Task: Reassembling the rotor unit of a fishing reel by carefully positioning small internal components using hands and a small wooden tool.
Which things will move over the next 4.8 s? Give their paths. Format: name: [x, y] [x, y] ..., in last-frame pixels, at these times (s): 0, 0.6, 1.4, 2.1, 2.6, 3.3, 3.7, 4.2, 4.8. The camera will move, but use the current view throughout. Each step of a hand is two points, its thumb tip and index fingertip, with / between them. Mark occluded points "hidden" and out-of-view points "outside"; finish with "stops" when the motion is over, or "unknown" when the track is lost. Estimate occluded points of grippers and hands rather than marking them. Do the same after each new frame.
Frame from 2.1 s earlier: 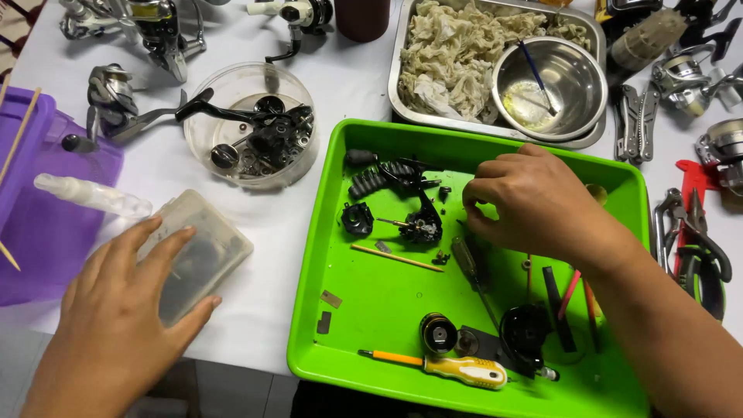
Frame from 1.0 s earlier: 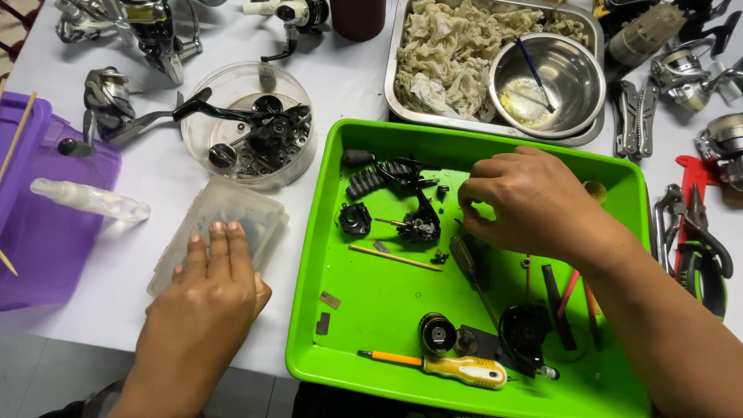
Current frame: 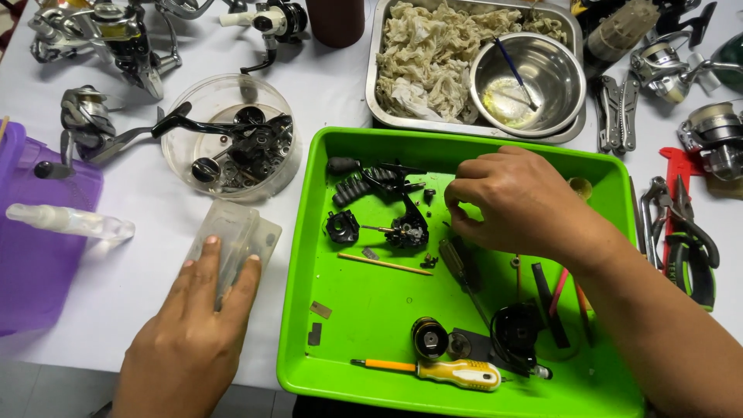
translucent plastic parts box: [226, 265] [232, 267] [242, 278] [227, 278] [229, 277] [240, 266] [219, 263] [216, 261] [204, 271]
left hand: [222, 302]/[252, 261] [234, 301]/[261, 253] [221, 294]/[237, 248] [179, 297]/[197, 241] [183, 296]/[197, 240] [262, 301]/[255, 241] [253, 291]/[239, 238] [257, 289]/[229, 222] [253, 289]/[234, 224]
right hand: [455, 203]/[466, 208] [457, 203]/[464, 207] [451, 200]/[459, 204] [280, 239]/[280, 237] [274, 229]/[286, 225] [379, 157]/[360, 155] [463, 139]/[447, 132] [472, 132]/[456, 128] [477, 131]/[462, 127]

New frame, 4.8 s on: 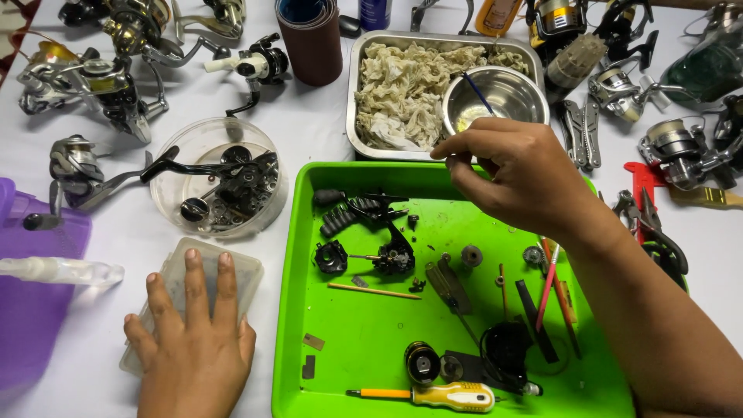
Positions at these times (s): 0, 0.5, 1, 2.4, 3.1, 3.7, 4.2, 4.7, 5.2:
black reel body with shaft: [395, 254] [395, 254] [395, 254] [437, 199] [447, 205] [448, 208] stops
left hand: [245, 322]/[224, 259] [255, 341]/[230, 274] [388, 185]/[402, 160] [402, 206]/[412, 195] [409, 207]/[414, 198] [410, 210]/[412, 205] [414, 213]/[410, 214] stops
right hand: [450, 160]/[436, 157] [449, 154]/[436, 150] [413, 196]/[406, 183] [448, 133]/[434, 118] [435, 156]/[428, 126] [434, 163]/[427, 131] stops

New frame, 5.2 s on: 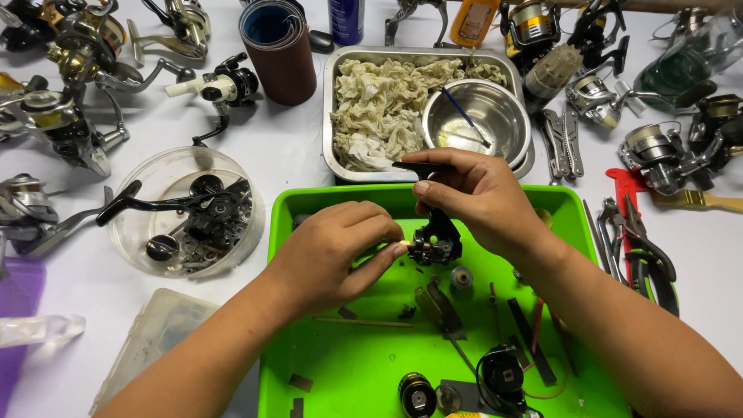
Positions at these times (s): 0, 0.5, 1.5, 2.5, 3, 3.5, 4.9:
black reel body with shaft: [437, 239] [440, 237] [425, 240] [374, 187] [379, 189] [400, 217] [402, 221]
thin wooden stick: [363, 322] [363, 322] [363, 322] [363, 322] [362, 348] [472, 184] [457, 212]
left hand: [401, 245]/[401, 241] [388, 244]/[387, 237] [411, 267]/[415, 201] [368, 208]/[364, 167] [370, 210]/[366, 172] [394, 234]/[394, 191] [395, 237]/[392, 194]
right hand: [415, 189]/[407, 158] [420, 186]/[411, 155] [411, 191]/[400, 152] [396, 321]/[398, 321] [386, 350]/[391, 335] [448, 207]/[456, 192] [430, 220]/[433, 209]

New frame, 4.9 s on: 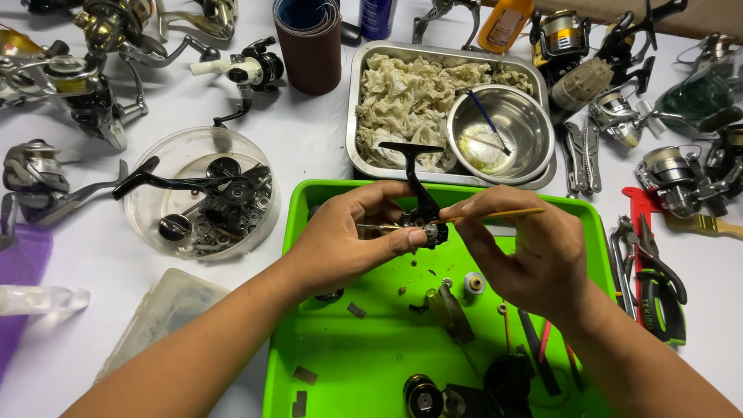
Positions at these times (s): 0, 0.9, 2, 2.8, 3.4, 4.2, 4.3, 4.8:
thin wooden stick: [492, 216] [491, 208] [469, 221] [478, 212] [490, 205] stops
right hand: [460, 223]/[466, 212] [464, 215]/[472, 207] [444, 228]/[450, 219] [453, 220]/[460, 210] [468, 211]/[472, 201] [460, 214]/[467, 207] [463, 215]/[468, 205] [459, 211]/[466, 201]

